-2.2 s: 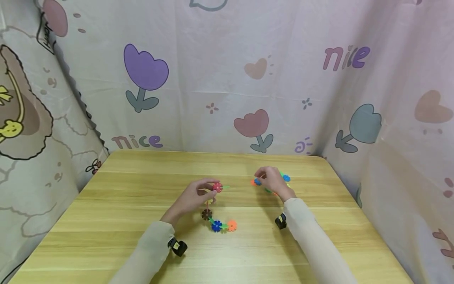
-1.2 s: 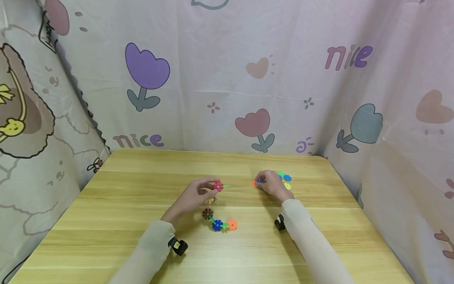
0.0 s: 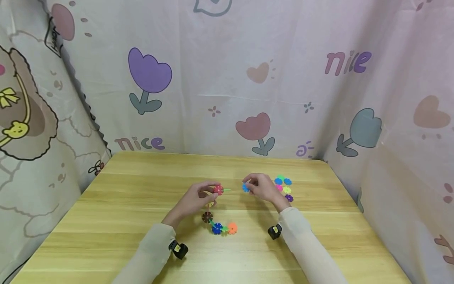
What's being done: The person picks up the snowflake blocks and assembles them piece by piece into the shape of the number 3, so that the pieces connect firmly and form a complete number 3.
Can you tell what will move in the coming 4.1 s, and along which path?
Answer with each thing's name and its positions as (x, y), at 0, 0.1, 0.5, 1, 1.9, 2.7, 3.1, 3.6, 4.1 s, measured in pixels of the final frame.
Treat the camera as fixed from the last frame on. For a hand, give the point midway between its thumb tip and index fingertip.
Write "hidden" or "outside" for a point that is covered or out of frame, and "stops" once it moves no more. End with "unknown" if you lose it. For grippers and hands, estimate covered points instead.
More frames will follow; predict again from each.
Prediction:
multicolored snowflake block chain: (211, 204) (211, 205) (211, 204) (211, 203) (209, 190) (213, 187) (215, 191) stops
light blue snowflake block: (245, 188) (243, 188) (236, 189) (234, 189) (234, 188) (229, 206) (227, 211) stops
right hand: (240, 185) (238, 186) (230, 186) (228, 188) (230, 187) (226, 208) (231, 206) (251, 186) (249, 190)

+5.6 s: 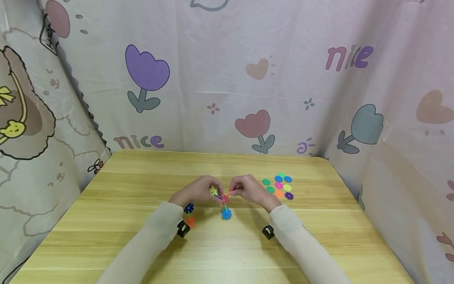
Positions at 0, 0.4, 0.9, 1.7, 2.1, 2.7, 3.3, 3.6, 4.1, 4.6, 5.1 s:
green snowflake block: (266, 181) (266, 181) (266, 181) (266, 181) (266, 181) (266, 181) (262, 182) (253, 182) (242, 184) (233, 188) (231, 188)
right hand: (225, 195) (225, 196) (226, 195) (228, 193) (249, 174) (259, 181) (255, 184) (248, 183) (236, 186) (228, 189) (227, 189)

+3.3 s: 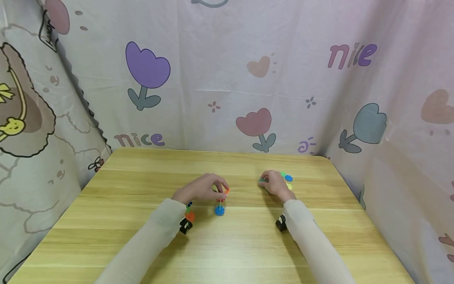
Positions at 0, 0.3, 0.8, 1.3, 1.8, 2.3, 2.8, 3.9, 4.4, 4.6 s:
green snowflake block: (262, 181) (254, 180) (242, 183) (233, 187) (231, 187) (230, 186) (230, 187) (231, 184) stops
right hand: (256, 183) (249, 182) (236, 184) (228, 188) (227, 187) (227, 188) (226, 189) (227, 185) (230, 182) (242, 176)

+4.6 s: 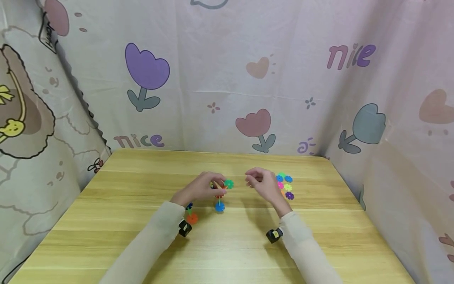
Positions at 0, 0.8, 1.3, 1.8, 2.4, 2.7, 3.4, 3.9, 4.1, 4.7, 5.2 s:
green snowflake block: (271, 190) (270, 188) (269, 188) (262, 185) (251, 182) (245, 182) (238, 181) stops
right hand: (242, 177) (265, 192) (263, 191) (256, 185) (246, 181) (241, 182) (234, 183) (235, 185) (234, 186) (233, 186) (235, 183)

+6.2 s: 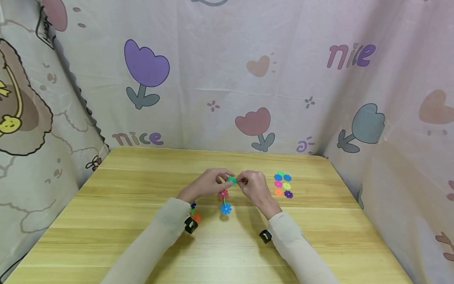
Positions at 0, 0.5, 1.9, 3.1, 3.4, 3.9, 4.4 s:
orange snowflake block: (279, 192) (279, 192) (279, 192) (254, 181) (247, 178) (242, 179) (243, 176)
right hand: (232, 182) (236, 182) (272, 190) (250, 182) (242, 178) (237, 178) (237, 175)

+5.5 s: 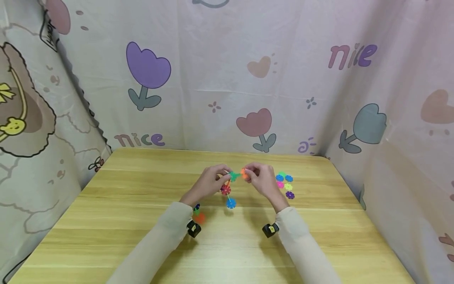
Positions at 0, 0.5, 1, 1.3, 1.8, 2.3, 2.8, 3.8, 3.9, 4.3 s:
green snowflake block: (233, 176) (233, 177) (232, 176) (230, 176) (226, 173) (220, 173) stops
orange snowflake block: (245, 174) (245, 171) (243, 171) (243, 172) (239, 170) stops
right hand: (240, 171) (239, 170) (237, 170) (236, 169) (235, 169) (250, 166) (267, 169) (275, 186) (274, 186) (267, 187)

